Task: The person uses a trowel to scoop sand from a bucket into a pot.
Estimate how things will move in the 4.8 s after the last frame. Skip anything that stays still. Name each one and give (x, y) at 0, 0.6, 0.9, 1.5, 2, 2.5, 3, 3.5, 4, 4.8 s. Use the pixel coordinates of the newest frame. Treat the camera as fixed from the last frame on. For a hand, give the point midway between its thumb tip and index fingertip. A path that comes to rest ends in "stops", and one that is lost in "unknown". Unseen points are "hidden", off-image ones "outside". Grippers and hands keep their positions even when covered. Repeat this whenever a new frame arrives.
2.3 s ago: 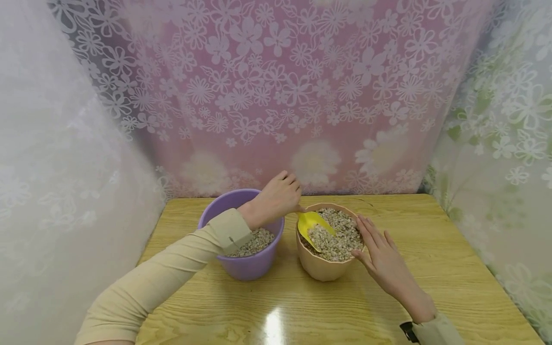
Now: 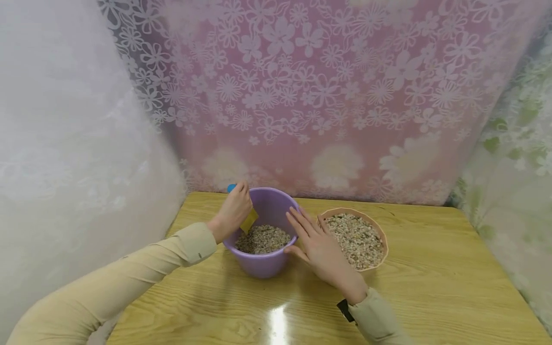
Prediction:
yellow trowel with blue handle: (248, 219) (249, 220) (252, 223) (266, 228) (267, 233) (266, 237) (266, 229) (257, 219) (250, 219) (256, 221)
left hand: (246, 202) (256, 211) (257, 213) (260, 212) (268, 218) (260, 227) (256, 223) (243, 215) (237, 217) (242, 218)

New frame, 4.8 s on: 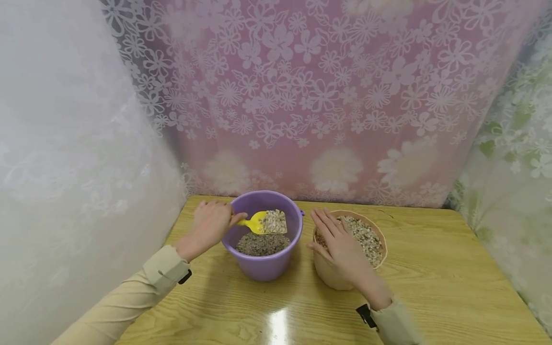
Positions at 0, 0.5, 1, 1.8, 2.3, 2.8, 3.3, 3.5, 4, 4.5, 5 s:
yellow trowel with blue handle: (256, 223) (276, 217) (311, 213) (337, 226) (345, 227) (341, 222) (333, 217) (330, 215) (321, 212) (316, 215) (313, 210)
left hand: (242, 220) (262, 213) (298, 209) (327, 220) (339, 219) (336, 214) (328, 209) (324, 206) (314, 202) (310, 203) (303, 192)
right hand: (316, 227) (362, 230) unknown

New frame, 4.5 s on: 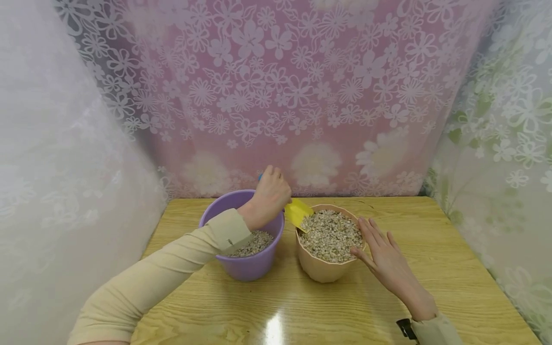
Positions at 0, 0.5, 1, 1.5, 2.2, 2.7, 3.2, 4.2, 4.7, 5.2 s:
yellow trowel with blue handle: (296, 211) (292, 206) (264, 207) (236, 210) (227, 232) (233, 239) (238, 243) (249, 231) (236, 222) (227, 227)
left hand: (289, 200) (281, 189) (249, 198) (226, 203) (232, 213) (229, 221) (235, 232) (240, 227) (224, 221) (216, 227)

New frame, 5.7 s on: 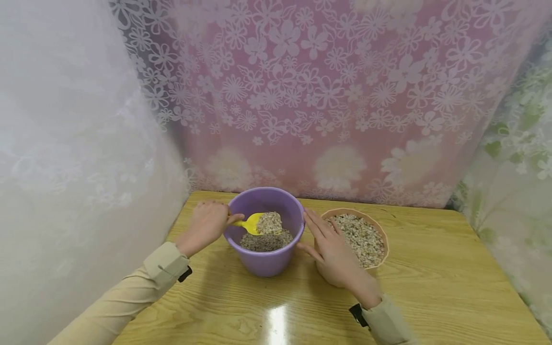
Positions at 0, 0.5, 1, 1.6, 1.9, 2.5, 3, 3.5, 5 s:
yellow trowel with blue handle: (253, 224) (260, 222) (282, 213) (323, 214) (332, 222) (336, 231) (337, 232) (337, 231) (326, 214)
left hand: (240, 223) (245, 219) (267, 210) (311, 211) (321, 217) (328, 223) (331, 223) (330, 219) (323, 197)
right hand: (308, 228) (364, 231) (382, 244) (382, 245) unknown

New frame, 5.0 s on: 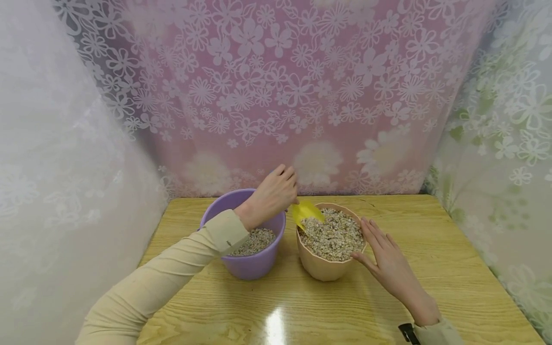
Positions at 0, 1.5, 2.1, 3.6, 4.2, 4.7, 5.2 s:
yellow trowel with blue handle: (303, 211) (231, 217) (231, 230) (252, 240) (250, 234) (248, 226) (235, 221)
left hand: (299, 195) (219, 207) (235, 210) (251, 226) (241, 226) (238, 223) (223, 223)
right hand: (361, 237) (296, 227) (277, 229) (279, 230) unknown

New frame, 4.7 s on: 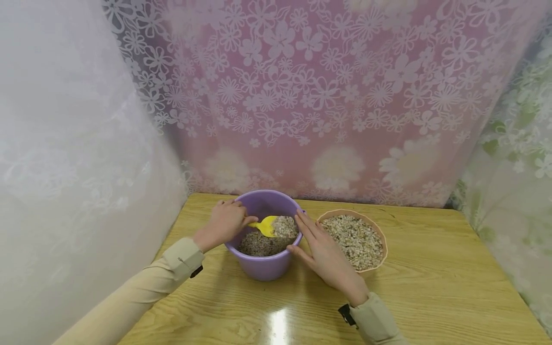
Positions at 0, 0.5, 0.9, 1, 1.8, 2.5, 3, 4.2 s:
yellow trowel with blue handle: (267, 226) (254, 220) (250, 224) (250, 224) (257, 223) (259, 218) (294, 208) (344, 223)
left hand: (257, 222) (243, 221) (238, 225) (238, 225) (243, 224) (248, 220) (281, 208) (336, 215)
right hand: (299, 230) (298, 231) (298, 231) (298, 231) (348, 227) (380, 238) stops

